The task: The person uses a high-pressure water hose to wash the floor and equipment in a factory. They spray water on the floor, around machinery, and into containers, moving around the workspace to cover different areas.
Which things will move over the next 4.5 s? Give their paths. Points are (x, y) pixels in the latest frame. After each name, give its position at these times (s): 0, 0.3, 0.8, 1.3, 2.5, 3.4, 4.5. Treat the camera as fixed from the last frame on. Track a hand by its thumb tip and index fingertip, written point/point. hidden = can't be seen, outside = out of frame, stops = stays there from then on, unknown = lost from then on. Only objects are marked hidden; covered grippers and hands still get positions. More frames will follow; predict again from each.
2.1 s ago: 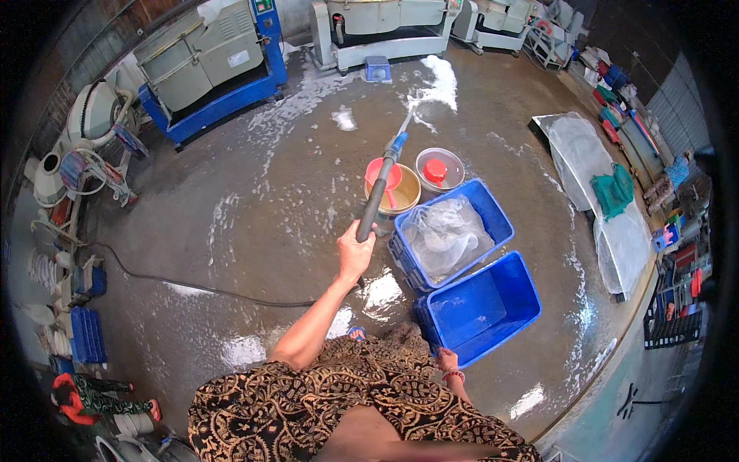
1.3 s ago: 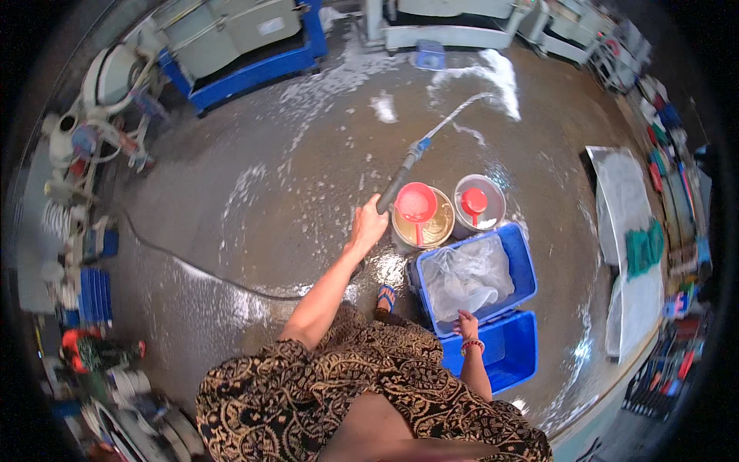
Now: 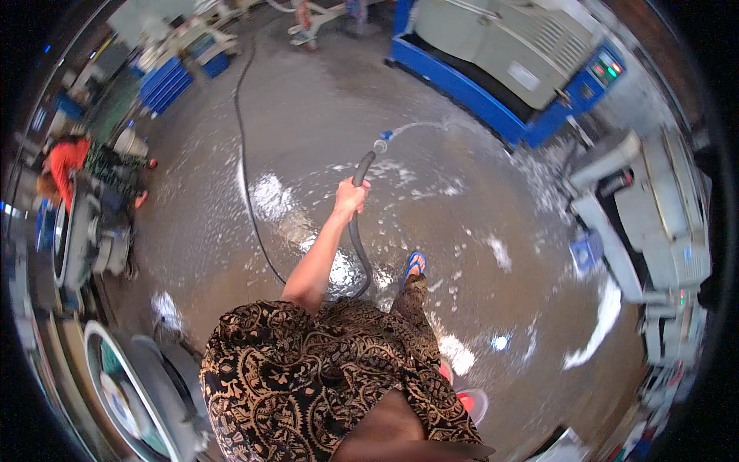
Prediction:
dark water hose with blue valve nozzle: (364, 166) (321, 161) (326, 106) (335, 10) outside outside outside
left hand: (365, 189)/(365, 184) (326, 174)/(323, 175) (332, 111)/(320, 109) (339, 12)/(330, 16) outside outside outside
right hand: (436, 372)/(437, 370) (500, 331)/(501, 326) (492, 161)/(490, 162) (480, 173)/(478, 175) (421, 85)/(418, 90) (397, 43)/(393, 46) (389, 10)/(385, 14)

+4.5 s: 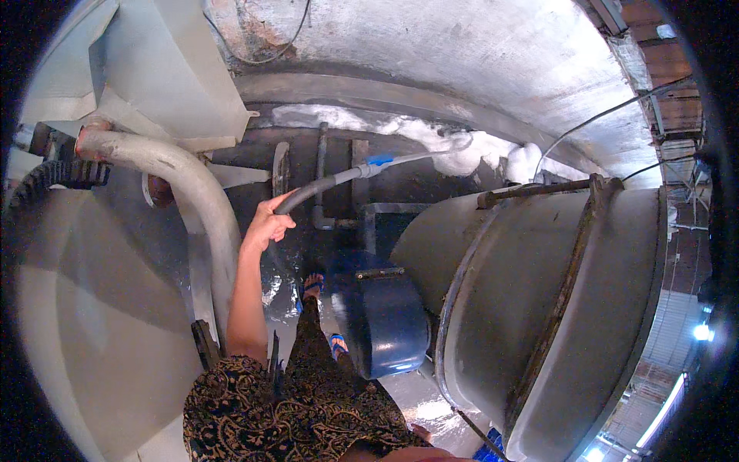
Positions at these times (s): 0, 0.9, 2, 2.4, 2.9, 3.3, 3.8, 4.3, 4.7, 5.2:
dark water hose with blue valve nozzle: (312, 189) (355, 209) (311, 399) (327, 435) (370, 458) (434, 453) (492, 430) (539, 402) (564, 383) (577, 369)
left hand: (291, 225)/(297, 193) (339, 241)/(345, 212) (315, 416)/(309, 410) (327, 447)/(321, 442) outside outside/(425, 457) (484, 437)/(483, 436) (533, 410)/(533, 407) (558, 391)/(559, 388) (573, 376)/(574, 375)
right hand: (413, 418)/(410, 418) (407, 428)/(405, 426) (427, 404)/(423, 398) (425, 427)/(422, 422) (429, 447)/(427, 442) (438, 460)/(438, 455) outside (491, 445)/(490, 443) (499, 430)/(497, 430) (559, 388)/(559, 384)

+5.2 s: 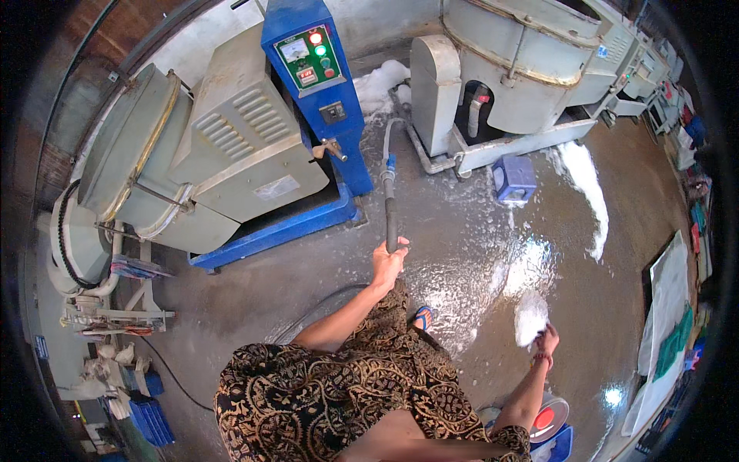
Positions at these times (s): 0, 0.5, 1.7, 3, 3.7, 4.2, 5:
dark water hose with blue valve nozzle: (391, 223) (399, 148) (409, 69) (397, 67) (398, 70) (408, 87) (391, 146)
left hand: (405, 249)/(405, 243) (417, 169)/(416, 164) (418, 83)/(412, 77) (404, 75)/(401, 72) (401, 78)/(398, 74) (416, 95)/(411, 90) (400, 156)/(399, 157)
right hand: (544, 329)/(544, 323) (485, 293)/(482, 292) (515, 204)/(512, 204) (503, 180)/(499, 183) (506, 191)/(503, 194) (513, 216)/(508, 214) (515, 256)/(511, 255)

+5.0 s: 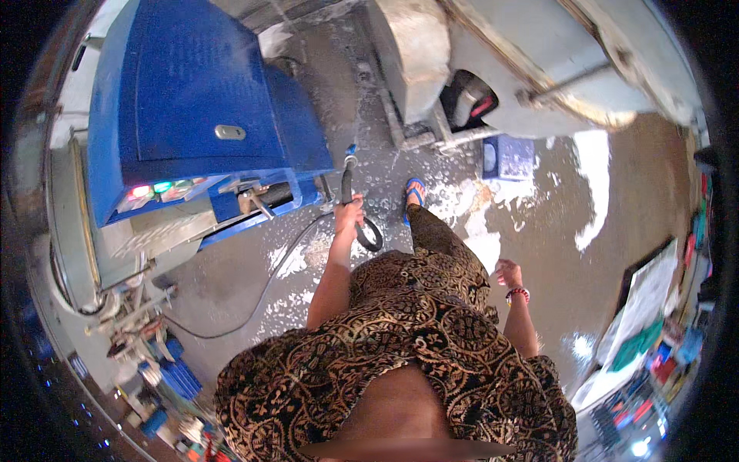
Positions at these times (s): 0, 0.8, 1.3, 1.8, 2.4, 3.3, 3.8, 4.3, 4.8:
dark water hose with blue valve nozzle: (348, 185) (400, 332) (427, 379) (458, 373) (470, 358) (529, 395) (537, 403) (534, 404) (545, 402)
left hand: (361, 199)/(361, 196) (391, 349)/(394, 346) (414, 391)/(416, 388) (452, 383)/(455, 381) (467, 368)/(469, 366) (520, 406)/(521, 403) (528, 412)/(530, 409) (522, 414)/(522, 411) (535, 410)/(537, 406)
right hand: (501, 265)/(498, 260) (430, 386)/(430, 382) (445, 420)/(443, 417) (435, 410)/(436, 407) (467, 403)/(466, 399) (518, 393)/(515, 390) (527, 389)/(526, 384) (527, 396)/(527, 389) (525, 399)/(527, 392)

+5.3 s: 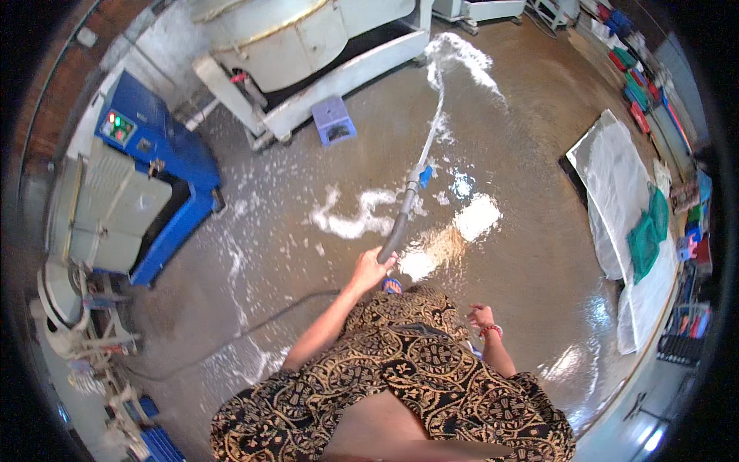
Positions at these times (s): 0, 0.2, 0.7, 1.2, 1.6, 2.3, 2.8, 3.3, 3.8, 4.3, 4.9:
dark water hose with blue valve nozzle: (395, 234) (377, 249) (329, 318) (272, 341) (228, 357) (237, 375) (236, 409) (207, 407) (176, 397) (137, 371) (111, 353)
left hand: (392, 260)/(392, 255) (382, 269)/(380, 269) (346, 330)/(346, 327) (293, 345)/(292, 340) (250, 366)/(250, 361) (237, 379)/(236, 376) (236, 404)/(237, 406) (207, 404)/(208, 404) (177, 395)/(177, 396) (138, 370)/(139, 370) (108, 353)/(110, 353)
right hand: (473, 312)/(470, 306) (476, 315)/(472, 313) (475, 260)/(472, 262) (373, 283)/(364, 277) (349, 324)/(326, 306) (295, 353)/(296, 341) (238, 349)/(238, 341) (214, 367)/(215, 359) (180, 367)/(181, 361) (144, 348)/(145, 342) (127, 346)/(129, 342)

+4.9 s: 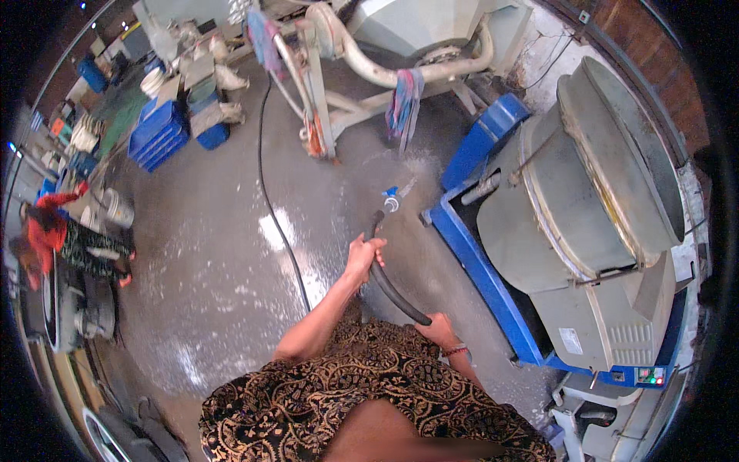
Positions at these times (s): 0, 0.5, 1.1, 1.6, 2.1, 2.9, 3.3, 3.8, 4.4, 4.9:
dark water hose with blue valve nozzle: (374, 223) (404, 129) (464, 62) (502, 56) (508, 75) (519, 93) (512, 89) (505, 70) (486, 88) (442, 112)
left hand: (383, 241)/(378, 233) (411, 136)/(407, 133) (470, 65)/(466, 65) (501, 63)/(500, 66) (503, 74)/(507, 82) (512, 86)/(517, 96) (507, 86)/(510, 93) (503, 76)/(504, 81) (481, 97)/(481, 98) (430, 121)/(431, 122)
right hand: (415, 325)/(420, 321) (408, 236)/(418, 243) (448, 136)/(450, 144) (482, 88)/(478, 100) (481, 86)/(473, 97) (485, 85)/(476, 94) (484, 87)/(474, 98) (489, 92)/(483, 100) (474, 128)/(468, 146) (431, 133)/(426, 156)

